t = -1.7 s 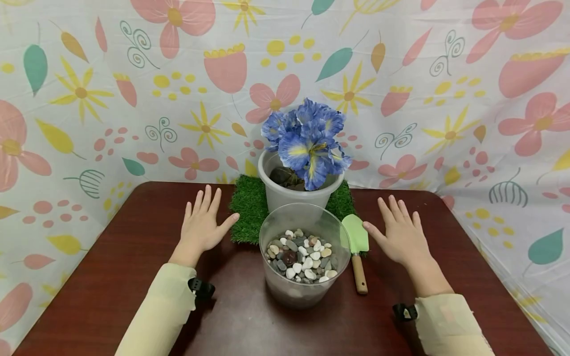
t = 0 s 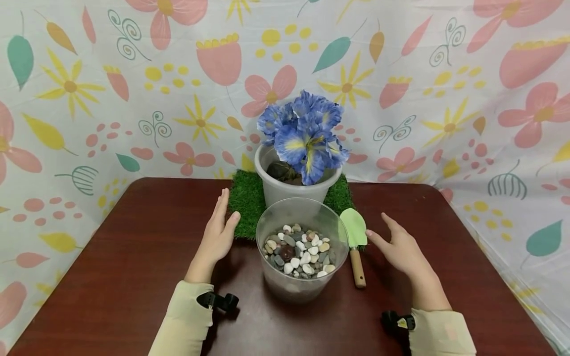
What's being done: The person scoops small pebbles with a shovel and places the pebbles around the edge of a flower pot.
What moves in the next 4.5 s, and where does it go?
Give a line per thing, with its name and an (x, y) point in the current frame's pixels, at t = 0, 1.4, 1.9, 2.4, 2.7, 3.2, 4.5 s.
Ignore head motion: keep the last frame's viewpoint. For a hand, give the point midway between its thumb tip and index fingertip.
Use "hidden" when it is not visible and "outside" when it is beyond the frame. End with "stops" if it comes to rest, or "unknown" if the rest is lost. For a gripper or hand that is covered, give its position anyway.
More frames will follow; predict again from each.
green shovel with wooden handle: (354, 240) (354, 240) (354, 240) (354, 240) (354, 240) (354, 240) (364, 230)
left hand: (242, 200) (257, 202) (265, 206) (275, 211) stops
right hand: (385, 221) (377, 237) (376, 239) (371, 241) (369, 244) (361, 258) (391, 235)

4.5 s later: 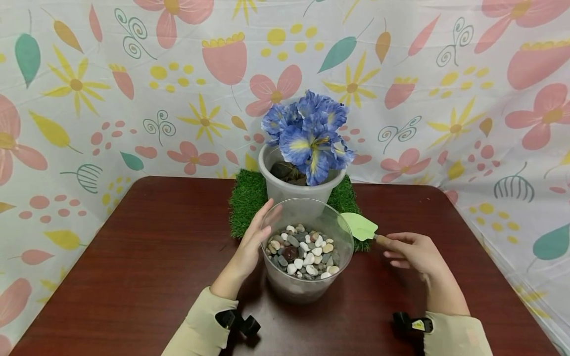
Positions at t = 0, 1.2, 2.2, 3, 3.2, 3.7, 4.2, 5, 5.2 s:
green shovel with wooden handle: (368, 231) (371, 220) (371, 213) (368, 210) (371, 209) (381, 211) (374, 216) (353, 221) (350, 220)
right hand: (395, 237) (401, 227) (404, 222) (402, 219) (406, 219) (417, 222) (415, 226) (395, 222) (390, 220)

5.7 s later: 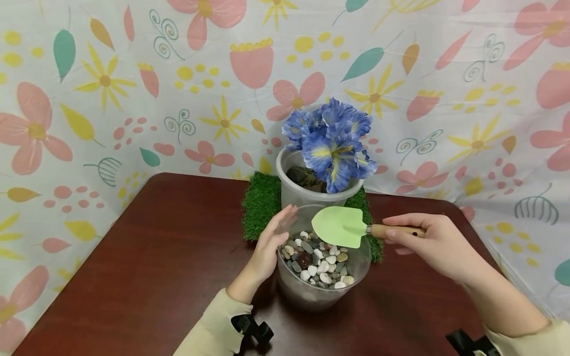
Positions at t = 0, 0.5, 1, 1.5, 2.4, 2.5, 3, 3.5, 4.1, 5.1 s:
green shovel with wooden handle: (356, 228) (347, 231) (338, 236) (338, 235) (339, 239) (338, 237) (334, 242) (332, 252) (334, 259) (337, 262)
right hand: (394, 227) (380, 229) (366, 238) (365, 244) (367, 248) (365, 246) (360, 251) (359, 260) (364, 263) (366, 266)

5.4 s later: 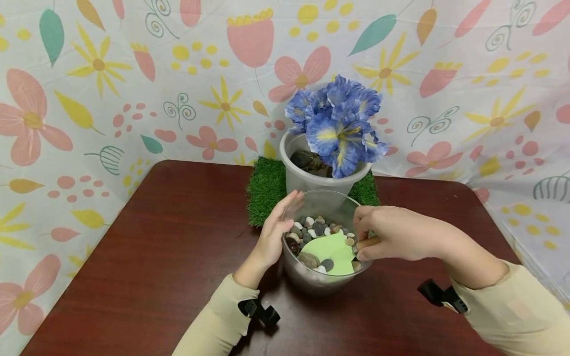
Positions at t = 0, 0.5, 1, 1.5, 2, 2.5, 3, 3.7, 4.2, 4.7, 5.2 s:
green shovel with wooden handle: (343, 252) (343, 251) (342, 250) (344, 250) (344, 250) (341, 248) (345, 248) (354, 240) (360, 233) (367, 226) (373, 215)
scoopful of small pebbles: (317, 263) (314, 260) (310, 257) (311, 255) (310, 254) (311, 253) (314, 252) (323, 242) (330, 233) (336, 223) (344, 210)
right hand: (371, 257) (371, 254) (371, 252) (378, 252) (377, 251) (372, 251) (376, 250) (385, 244) (391, 239) (396, 232) (401, 223)

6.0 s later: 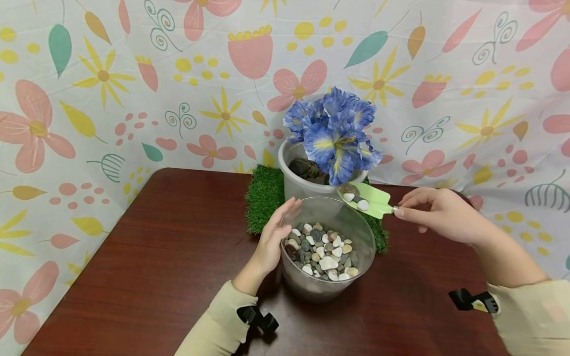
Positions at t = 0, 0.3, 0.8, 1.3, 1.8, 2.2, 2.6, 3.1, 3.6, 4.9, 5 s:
green shovel with wooden handle: (381, 205) (384, 199) (390, 193) (393, 190) (393, 190) (392, 191) (392, 189) (394, 184) (392, 181) (388, 175) (390, 177)
scoopful of small pebbles: (354, 198) (357, 191) (364, 184) (366, 181) (366, 180) (365, 181) (364, 179) (366, 178) (366, 176) hidden hidden
right hand: (407, 214) (407, 210) (412, 206) (414, 202) (418, 202) (418, 207) (422, 201) (427, 192) (427, 181) (424, 167) (425, 171)

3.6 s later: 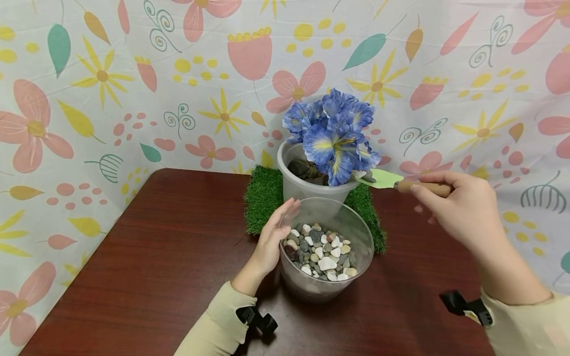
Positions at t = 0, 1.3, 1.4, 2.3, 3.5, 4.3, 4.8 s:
green shovel with wooden handle: (391, 182) (387, 176) (388, 178) (386, 187) (378, 197) (373, 209) (365, 217)
right hand: (425, 182) (422, 168) (423, 172) (429, 194) (418, 209) (418, 220) (411, 225)

